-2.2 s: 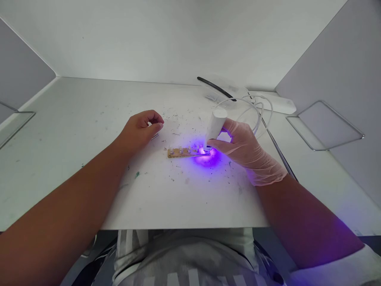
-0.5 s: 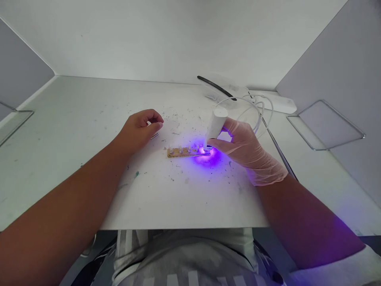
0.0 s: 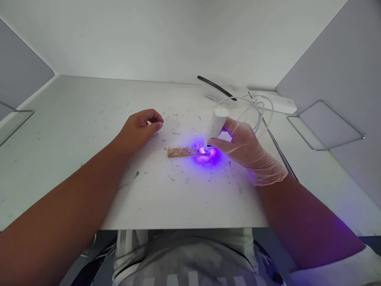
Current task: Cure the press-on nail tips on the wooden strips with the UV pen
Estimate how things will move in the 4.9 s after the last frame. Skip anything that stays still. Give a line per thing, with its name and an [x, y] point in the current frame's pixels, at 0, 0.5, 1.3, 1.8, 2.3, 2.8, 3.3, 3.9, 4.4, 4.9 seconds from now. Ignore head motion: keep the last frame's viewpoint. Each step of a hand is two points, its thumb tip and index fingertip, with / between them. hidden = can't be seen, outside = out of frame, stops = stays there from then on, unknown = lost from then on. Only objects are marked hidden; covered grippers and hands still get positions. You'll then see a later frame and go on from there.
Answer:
wooden strip with nail tips: [188, 152] [188, 152] [188, 152] [188, 152] [188, 152] [188, 152] [189, 152] [195, 153] stops
left hand: [161, 127]/[161, 127] [160, 127]/[161, 126] [160, 127]/[161, 126] [160, 127]/[161, 126] [160, 126]/[161, 126] [163, 146]/[169, 141] [168, 158]/[169, 153] [174, 158]/[175, 155] stops

